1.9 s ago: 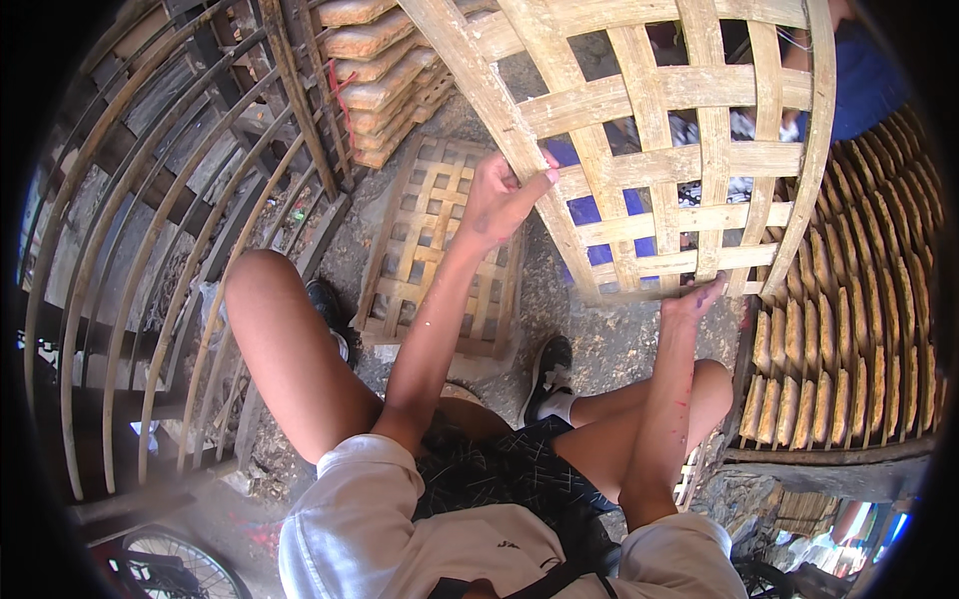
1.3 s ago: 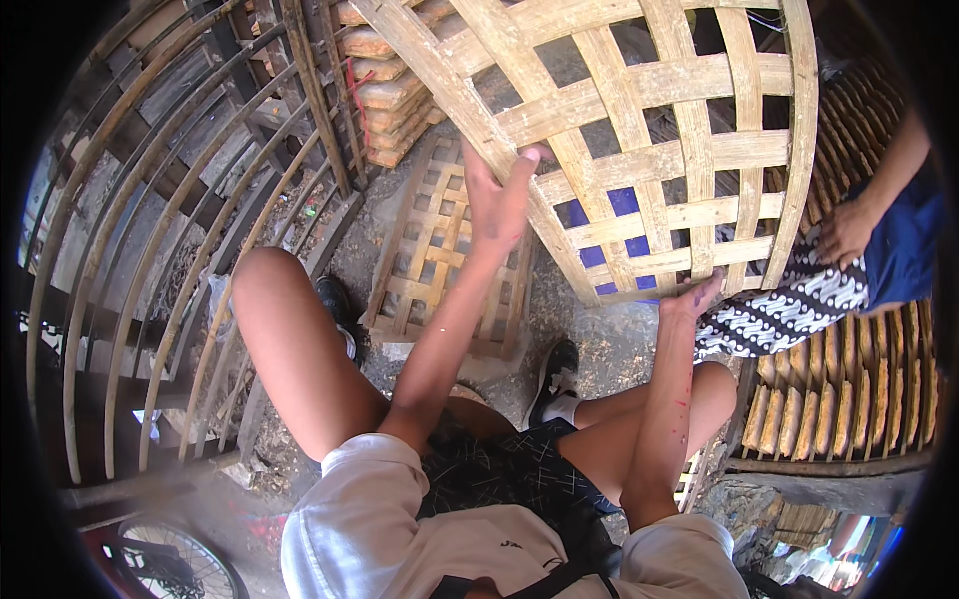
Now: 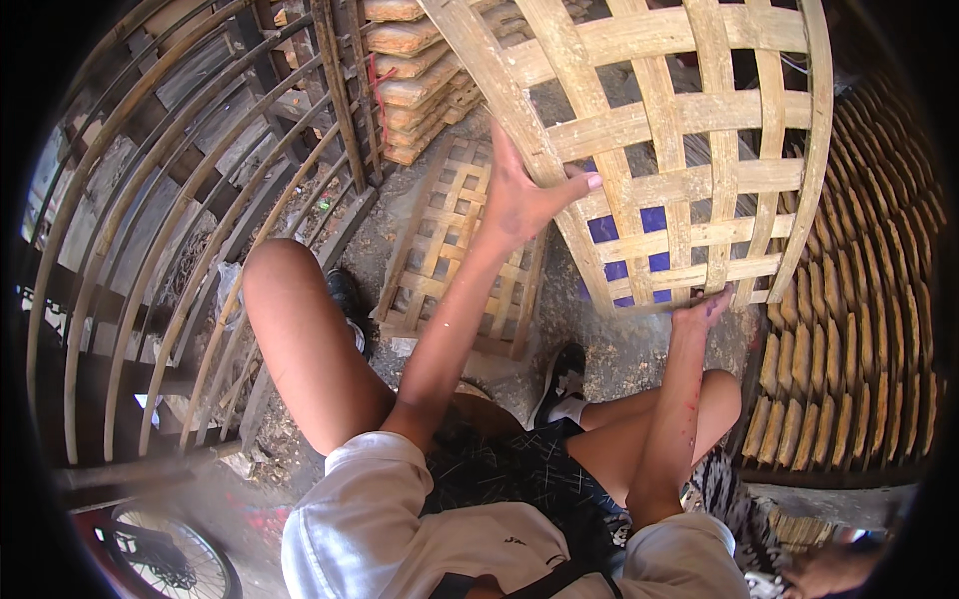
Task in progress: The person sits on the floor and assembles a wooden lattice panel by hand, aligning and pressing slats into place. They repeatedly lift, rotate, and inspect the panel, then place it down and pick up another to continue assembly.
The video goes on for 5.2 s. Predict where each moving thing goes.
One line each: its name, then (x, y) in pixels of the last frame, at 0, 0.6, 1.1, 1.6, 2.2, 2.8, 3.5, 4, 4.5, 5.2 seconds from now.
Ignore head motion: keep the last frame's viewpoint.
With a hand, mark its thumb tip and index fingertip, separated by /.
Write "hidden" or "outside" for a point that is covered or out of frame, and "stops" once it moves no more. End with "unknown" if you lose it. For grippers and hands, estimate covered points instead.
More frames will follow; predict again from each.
woven bamboo lattice panel: (667, 153) (651, 156) (655, 147) (660, 142) (660, 128) (684, 142) (671, 134) (658, 111) (657, 109) (646, 121)
left hand: (581, 150)/(534, 101) (478, 107)/(498, 108) (529, 127)/(525, 117) (508, 117)/(517, 101) (501, 113)/(501, 98) (511, 108)/(506, 89) (509, 102)/(504, 89) (496, 123)/(500, 104) (468, 123)/(478, 101) (447, 87)/(427, 66)
right hand: (732, 281)/(720, 264) (738, 275)/(727, 260) (746, 275)/(734, 256) (744, 277)/(732, 256) (749, 267)/(734, 248) (748, 249)/(741, 233) (741, 233)/(731, 218) (753, 253)/(735, 233) (745, 255)/(727, 237) (744, 261)/(729, 243)

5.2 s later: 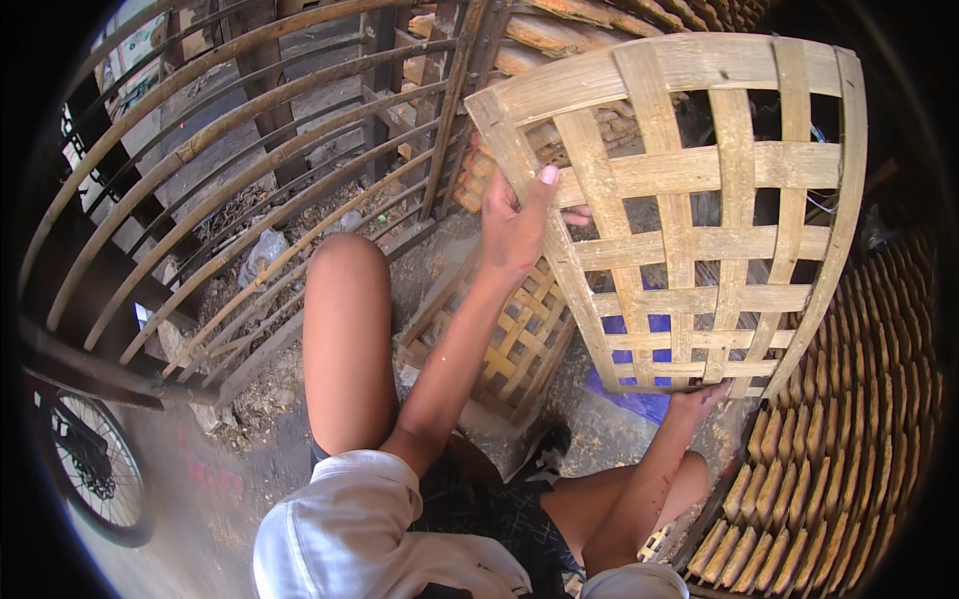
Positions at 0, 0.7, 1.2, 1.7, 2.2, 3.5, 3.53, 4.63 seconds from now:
woven bamboo lattice panel: (682, 240) (661, 236) (621, 257) (599, 265) (601, 264) (591, 260) (593, 261) (606, 254)
left hand: (563, 172)/(547, 148) (497, 223)/(493, 214) (479, 259)/(447, 238) (452, 276)/(463, 271) (439, 274)/(454, 265) (438, 271)/(451, 261) (438, 270)/(451, 260) (460, 274)/(468, 268)
right hand: (732, 375)/(723, 358) (771, 353)/(760, 353) (749, 343)/(743, 346) (727, 325)/(726, 328) (718, 307)/(735, 312) (723, 269)/(774, 306) (719, 267)/(774, 306) (718, 271)/(734, 260)

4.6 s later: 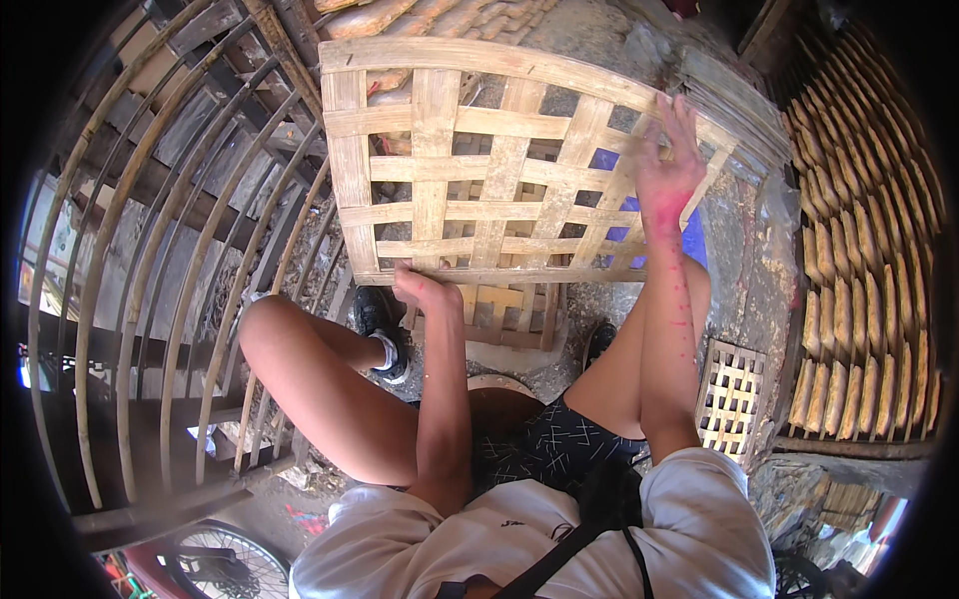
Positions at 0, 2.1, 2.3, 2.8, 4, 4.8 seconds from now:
woven bamboo lattice panel: (517, 168) (525, 194) (536, 203) (559, 179) (552, 181) (546, 171)
left hand: (403, 259)/(408, 248) (382, 256)/(387, 243) (385, 237)/(368, 221) (480, 234)/(412, 202) (504, 238)/(397, 230) (477, 236)/(381, 226)
right hand: (651, 123)/(665, 101) (757, 177)/(751, 174) (727, 153)/(729, 170) (759, 163)/(756, 168) (765, 163)/(760, 163) (760, 158)/(751, 157)

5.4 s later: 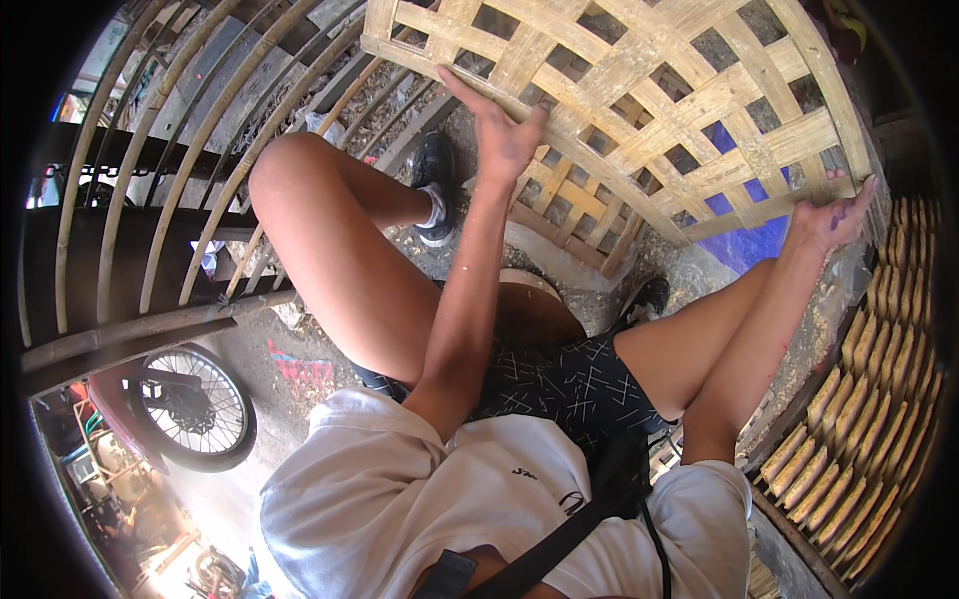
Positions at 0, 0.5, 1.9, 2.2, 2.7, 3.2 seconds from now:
woven bamboo lattice panel: (644, 90) (633, 82) (641, 99) (802, 200) (774, 413) (669, 431)
left hand: (544, 109)/(435, 74) (540, 113)/(432, 56) (556, 57)/(559, 62) (621, 106)/(624, 122) (693, 170)/(694, 168) (708, 176)/(701, 167)
right hand: (864, 176)/(860, 174) (866, 183)/(856, 175) (763, 143)/(766, 183) (906, 255)/(891, 271) (735, 463)/(710, 462) (640, 469)/(606, 466)

